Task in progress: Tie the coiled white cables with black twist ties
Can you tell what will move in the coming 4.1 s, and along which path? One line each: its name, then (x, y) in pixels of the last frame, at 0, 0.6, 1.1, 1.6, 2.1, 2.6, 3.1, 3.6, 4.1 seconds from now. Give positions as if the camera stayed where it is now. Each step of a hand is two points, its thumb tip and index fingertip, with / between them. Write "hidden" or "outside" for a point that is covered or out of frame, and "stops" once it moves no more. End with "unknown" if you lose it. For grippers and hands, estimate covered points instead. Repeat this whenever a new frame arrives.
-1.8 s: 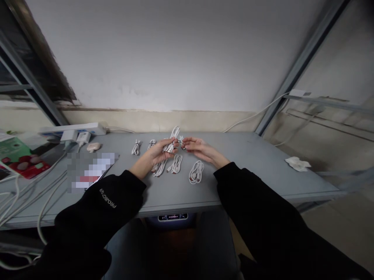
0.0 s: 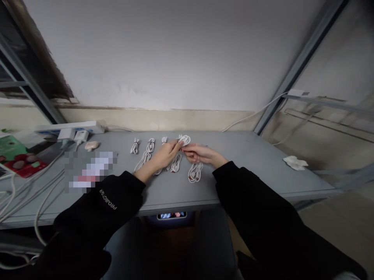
black twist tie: (182, 145) (181, 142) (176, 142) (177, 143) (177, 143) (177, 141) (183, 139) (178, 137) (180, 137)
left hand: (183, 144)/(179, 151) (182, 139)/(177, 150) (178, 135)/(174, 149) (179, 140)/(175, 152) (178, 139)/(173, 152) (177, 141)/(175, 150) (186, 139)/(183, 138) (179, 141)/(183, 142) (181, 146)/(184, 138)
right hand: (179, 147)/(188, 151) (181, 146)/(185, 147) (178, 142)/(179, 144) (177, 143)/(178, 146) (178, 145)/(178, 148) (179, 144)/(178, 145) (183, 142)/(183, 145) (183, 143)/(183, 146) (183, 142)/(178, 137)

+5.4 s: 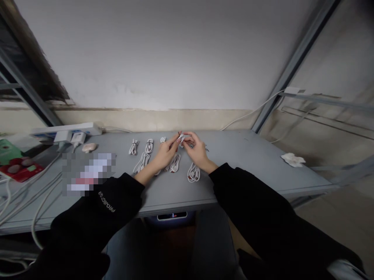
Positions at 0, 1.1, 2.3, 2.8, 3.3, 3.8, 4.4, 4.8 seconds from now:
coiled white cable: (181, 140) (177, 146) (176, 144) stops
left hand: (181, 140)/(183, 133) (180, 137)/(182, 129) (183, 142)/(185, 136) (183, 146)/(187, 143) (185, 151)/(189, 138) (184, 148)/(188, 136) (183, 140)/(184, 142) (184, 144)/(184, 143)
right hand: (181, 141)/(181, 134) (182, 138)/(176, 136) (182, 140)/(180, 136) (179, 143)/(175, 141) (178, 140)/(180, 142) stops

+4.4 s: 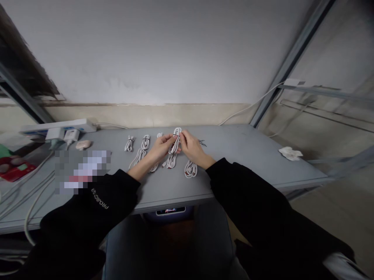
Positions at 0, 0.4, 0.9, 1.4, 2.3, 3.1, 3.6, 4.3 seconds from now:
coiled white cable: (176, 140) (175, 138) (175, 138) (174, 135) (178, 132) (175, 136) stops
left hand: (179, 136)/(181, 138) (180, 140)/(181, 139) (176, 140)/(176, 144) (175, 138)/(174, 142) (177, 135)/(180, 134) (177, 135)/(176, 140) (175, 135)/(174, 142) (173, 140)/(178, 142)
right hand: (179, 135)/(179, 140) (178, 136)/(177, 140) (176, 137)/(175, 140) (173, 138)/(174, 140) (180, 126)/(182, 137) (178, 133)/(180, 140) (178, 139)/(172, 138) (176, 141)/(172, 144)

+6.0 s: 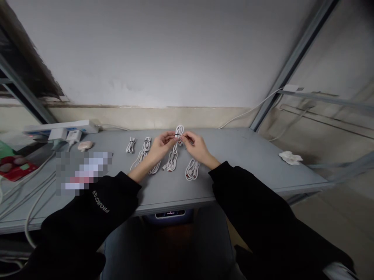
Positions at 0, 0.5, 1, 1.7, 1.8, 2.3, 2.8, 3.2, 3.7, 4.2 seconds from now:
coiled white cable: (178, 137) (178, 137) (173, 135) (169, 136) (170, 136) (171, 141) stops
coiled white cable: hidden hidden hidden (179, 137) (179, 137) (183, 138) (187, 139) (189, 138) (188, 136) (182, 133)
black twist tie: (178, 135) (178, 137) (173, 133) (169, 134) (170, 134) hidden hidden hidden hidden hidden
left hand: (179, 138)/(178, 135) (179, 139)/(177, 136) (174, 133)/(171, 131) (177, 140)/(176, 138) (178, 140)/(176, 140) (173, 149)/(177, 146) (171, 148)/(174, 145) (168, 146)/(174, 147) (165, 146)/(173, 146) (170, 142)/(174, 144)
right hand: (180, 136)/(181, 142) (180, 139)/(182, 139) (178, 131)/(180, 143) (180, 143)/(174, 139) (179, 144)/(174, 143) (183, 145)/(182, 147) (188, 142)/(185, 143) (188, 140)/(187, 141) (187, 136)/(186, 136) (181, 136)/(180, 135)

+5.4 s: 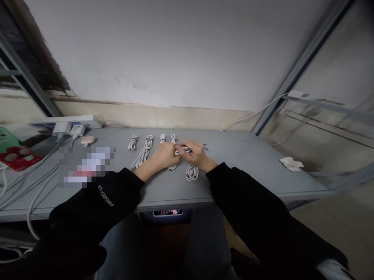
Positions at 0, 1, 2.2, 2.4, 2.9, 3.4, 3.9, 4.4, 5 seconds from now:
coiled white cable: (182, 150) (183, 146) (171, 133) (171, 135) (170, 134) (173, 137) (174, 137) (172, 137) (170, 138)
black twist tie: hidden hidden (194, 145) (193, 145) (195, 143) (194, 145) (196, 143) (184, 139) (178, 145)
left hand: (178, 153)/(177, 156) (185, 150)/(183, 149) (180, 136)/(174, 141) (178, 139)/(174, 142) (175, 138)/(174, 143) (177, 139)/(175, 144) (178, 139)/(176, 143) (183, 138)/(175, 147) (181, 138)/(177, 144)
right hand: (177, 147)/(177, 150) (183, 133)/(186, 146) (197, 150)/(197, 149) (195, 145)/(195, 146) (198, 144)/(197, 145) (197, 143)/(196, 143) (198, 142)/(198, 143) (184, 139)/(183, 141) (178, 146)/(176, 148)

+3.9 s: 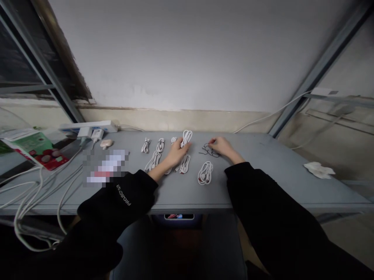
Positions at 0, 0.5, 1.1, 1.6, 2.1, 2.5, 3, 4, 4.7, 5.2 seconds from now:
coiled white cable: (186, 140) (185, 140) (183, 140) (176, 136) (189, 142) (189, 140) (188, 143) (192, 147) (192, 140) (188, 141)
black twist tie: (207, 145) (195, 142) (189, 148) (188, 141) (191, 141) (190, 144) (188, 145) (190, 148) (190, 143) (191, 143)
left hand: (189, 141)/(187, 145) (195, 140)/(187, 149) (193, 141)/(189, 147) (187, 136)/(183, 141) (192, 136)/(189, 149) (192, 130)/(187, 146) (191, 130)/(191, 144) (198, 138)/(191, 146) (190, 145)/(189, 148) (193, 141)/(187, 147)
right hand: (209, 145)/(209, 146) (195, 142)/(195, 143) (189, 149)/(187, 150) (192, 143)/(188, 143) (190, 142)/(188, 142) (189, 143)/(190, 146) (188, 146)/(192, 146) (188, 150)/(188, 148) (189, 144)/(191, 145) (187, 144)/(192, 147)

